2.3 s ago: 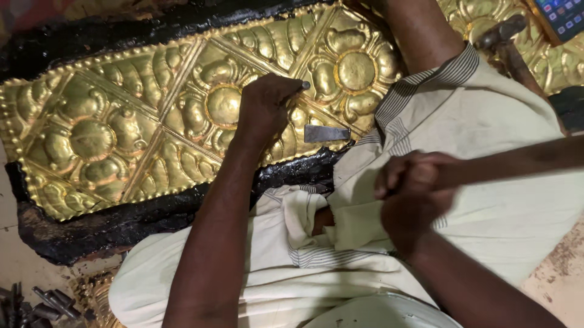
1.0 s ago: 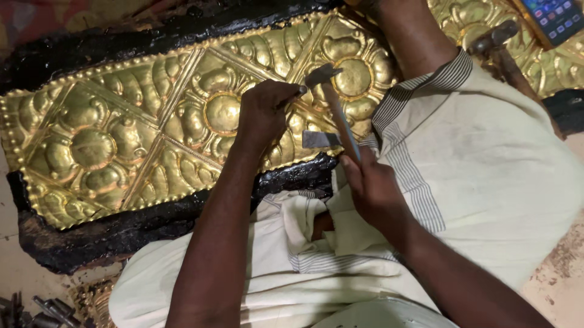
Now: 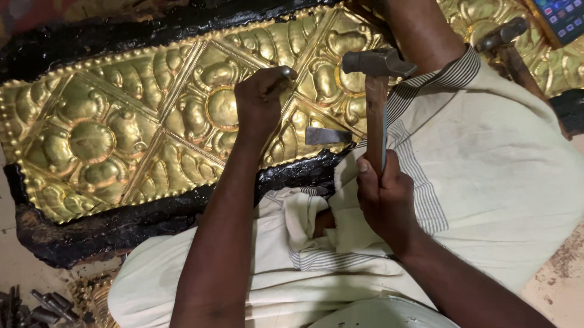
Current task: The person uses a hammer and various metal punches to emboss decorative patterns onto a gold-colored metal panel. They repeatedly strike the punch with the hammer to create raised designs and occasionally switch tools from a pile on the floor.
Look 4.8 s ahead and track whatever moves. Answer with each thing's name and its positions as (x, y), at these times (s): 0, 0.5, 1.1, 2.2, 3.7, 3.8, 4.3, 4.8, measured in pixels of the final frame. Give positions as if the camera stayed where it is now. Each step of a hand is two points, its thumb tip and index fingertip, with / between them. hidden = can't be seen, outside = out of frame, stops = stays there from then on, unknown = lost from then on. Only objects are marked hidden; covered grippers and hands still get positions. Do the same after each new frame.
cross-peen hammer with wooden handle: (376, 111) (445, 137) (305, 150) (327, 105) (248, 99) (248, 99) hidden hidden
ball-peen hammer with dark wooden handle: (516, 64) (516, 64) (516, 64) (516, 64) hidden (296, 112) (234, 109) (207, 124)
slender steel punch: (281, 79) (191, 98) (119, 165) (115, 148) stops
left hand: (283, 81)/(293, 71) (186, 98)/(187, 94) (122, 149)/(124, 149) (132, 159)/(101, 149) (66, 265)/(52, 256) (56, 289)/(38, 287) outside outside
right hand: (365, 165)/(369, 166) (399, 151)/(396, 148) (274, 156)/(265, 149) (360, 138)/(359, 111) (268, 79)/(279, 70) (236, 110)/(248, 103) (215, 161)/(231, 167) (190, 177)/(204, 182)

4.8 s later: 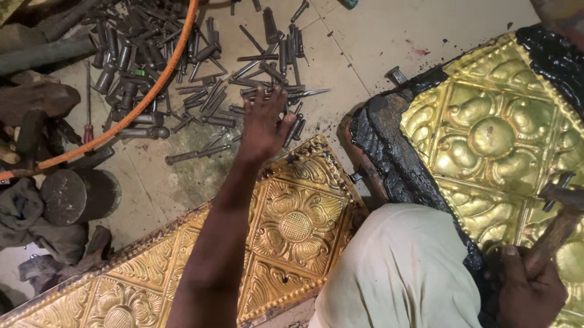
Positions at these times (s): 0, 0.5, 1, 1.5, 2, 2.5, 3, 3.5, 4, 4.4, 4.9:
ball-peen hammer with dark wooden handle: (550, 241) (552, 235) (545, 234) (545, 227) (552, 232) (552, 230) (550, 234) (559, 237) (560, 229) (560, 231) (566, 233)
left hand: (294, 117)/(282, 92) (321, 91)/(288, 62) (269, 114)/(233, 106) (193, 112)/(180, 103) (202, 113)/(199, 105) (277, 113)/(270, 102) (320, 113)/(305, 80) (302, 115)/(314, 104) (252, 89)/(265, 66) (236, 107)/(239, 84) (301, 93)/(312, 73)
right hand: (509, 249)/(504, 261) (511, 252)/(504, 260) (505, 248)/(502, 251) (506, 246)/(502, 253) (507, 246)/(505, 246) (507, 247)/(504, 246) (509, 246)/(504, 259) (512, 251)/(504, 251) (512, 250)/(513, 256) (514, 247)/(513, 256) (515, 249)/(517, 247)

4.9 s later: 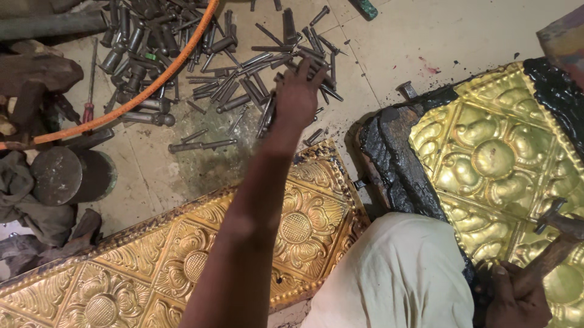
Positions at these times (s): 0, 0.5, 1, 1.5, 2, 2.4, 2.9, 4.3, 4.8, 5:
ball-peen hammer with dark wooden handle: (547, 261) (543, 258) (541, 258) (536, 257) (541, 260) (542, 257) (543, 259) (530, 271) outside outside
thick steel punch: hidden hidden hidden hidden hidden (348, 161) hidden (494, 165) (533, 216) (537, 224)
short narrow steel punch: hidden hidden hidden hidden hidden (354, 180) hidden hidden outside outside
left hand: (309, 88)/(323, 70) (305, 131)/(307, 108) (315, 118)/(324, 91) (263, 139)/(256, 119) (312, 144)/(300, 126) (363, 184)/(354, 172) (358, 165)/(353, 158) (484, 173)/(490, 156) (545, 209)/(551, 202) (552, 237)/(555, 222)
right hand: (495, 270)/(497, 268) (491, 269)/(492, 266) (491, 270)/(491, 269) (490, 268)/(488, 270) (495, 269)/(492, 267) (492, 267)/(494, 265) (496, 268)/(497, 267) (494, 280)/(495, 274) outside outside

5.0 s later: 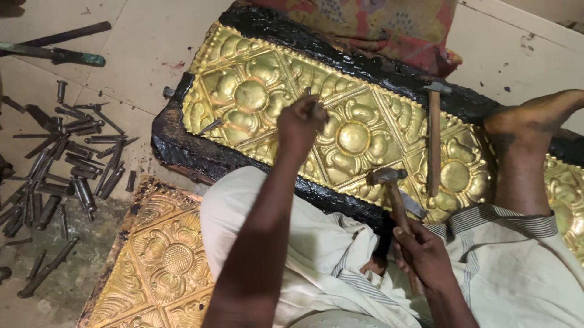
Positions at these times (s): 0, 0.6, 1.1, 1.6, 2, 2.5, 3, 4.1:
ball-peen hammer with dark wooden handle: (399, 211) (411, 165) (391, 112) (370, 106) (430, 76) (373, 111) (384, 124) (436, 145)
thick steel punch: (313, 109) (329, 126) (327, 125) (329, 124) (330, 122) (329, 124) (328, 127) hidden
left hand: (324, 110)/(321, 99) (334, 126)/(332, 113) (331, 128)/(317, 106) (334, 127)/(319, 102) (334, 125)/(320, 100) (333, 124)/(320, 100) (334, 129)/(336, 118) (358, 145)/(361, 137)
right hand: (395, 229)/(390, 218) (410, 201)/(421, 167) (399, 158)/(403, 115) (390, 141)/(382, 106) (430, 139)/(436, 105) (389, 148)/(389, 114) (396, 163)/(401, 117) (447, 189)/(452, 158)

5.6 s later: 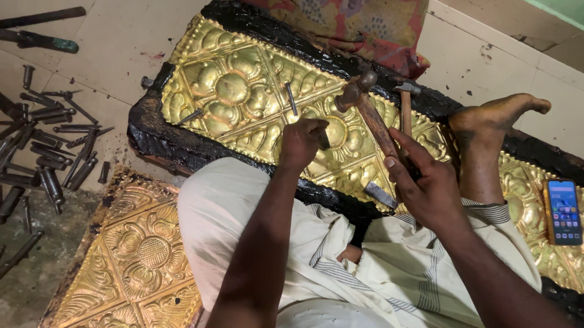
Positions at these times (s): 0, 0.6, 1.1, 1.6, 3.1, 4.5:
ball-peen hammer with dark wooden handle: (377, 128) (384, 126) (392, 168) (396, 134) (344, 138) (378, 138)
thick steel punch: (323, 138) (319, 126) (306, 119) (312, 124) (308, 125) (306, 137)
left hand: (320, 126)/(325, 117) (322, 127)/(322, 114) (317, 124)/(317, 107) (319, 124)/(323, 111) (312, 126)/(307, 105) (303, 133)/(300, 116)
right hand: (387, 160)/(392, 130) (393, 162)/(398, 135) (356, 172)/(357, 160) (389, 165)/(402, 136) (364, 171)/(364, 138) (391, 169)/(398, 140)

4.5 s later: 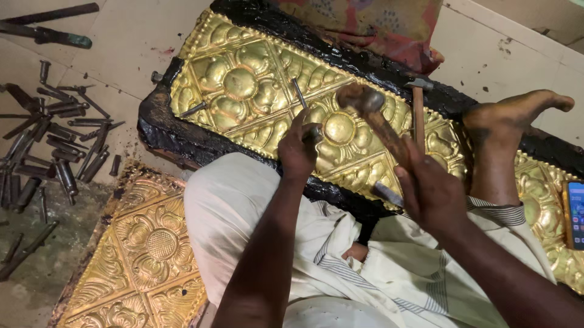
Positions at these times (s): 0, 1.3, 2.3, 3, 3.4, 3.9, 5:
ball-peen hammer with dark wooden handle: (388, 137) (388, 112) (394, 114) (444, 91) (458, 83) (478, 75) (493, 80)
thick steel punch: (313, 133) (318, 127) (321, 121) (324, 118) (327, 114) (330, 111) (340, 108)
left hand: (310, 129)/(308, 112) (316, 125)/(315, 105) (321, 118)/(317, 96) (327, 119)/(326, 92) (328, 120)/(330, 91) (332, 112)/(338, 88) (345, 113)/(346, 91)
right hand: (401, 169)/(408, 138) (401, 158)/(408, 117) (401, 160)/(399, 143) (432, 149)/(446, 119) (445, 139)/(455, 113) (444, 138)/(458, 105) (501, 138)/(501, 132)

